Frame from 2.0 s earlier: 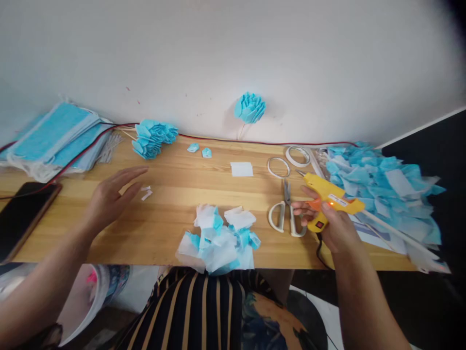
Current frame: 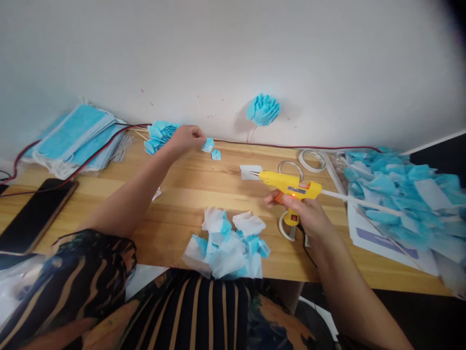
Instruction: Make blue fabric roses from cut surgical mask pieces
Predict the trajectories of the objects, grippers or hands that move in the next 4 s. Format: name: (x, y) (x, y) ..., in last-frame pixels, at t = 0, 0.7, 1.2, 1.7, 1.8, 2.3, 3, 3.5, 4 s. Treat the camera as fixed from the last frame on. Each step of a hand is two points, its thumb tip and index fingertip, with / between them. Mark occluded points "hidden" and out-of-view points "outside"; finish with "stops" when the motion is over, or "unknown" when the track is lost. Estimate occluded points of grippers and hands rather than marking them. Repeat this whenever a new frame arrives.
yellow hot glue gun: (291, 187) (270, 191) (269, 193) (269, 193) (269, 193) (271, 192) (271, 189) (267, 190) (289, 196)
small folded blue mask petal: (208, 146) (222, 173) (223, 174) (223, 173) (223, 173) (225, 175) (226, 178) (224, 175) (215, 161)
left hand: (204, 143)/(202, 143) (223, 169)/(221, 162) (225, 170)/(224, 162) (223, 170)/(225, 162) (223, 170)/(225, 161) (223, 171)/(225, 162) (225, 174)/(228, 162) (224, 170)/(226, 155) (214, 157)/(214, 146)
right hand: (280, 195)/(272, 198) (264, 199)/(252, 208) (261, 200)/(256, 215) (260, 200)/(259, 218) (259, 200)/(260, 219) (259, 201)/(266, 221) (259, 199)/(269, 220) (254, 200)/(254, 201) (291, 207)/(293, 177)

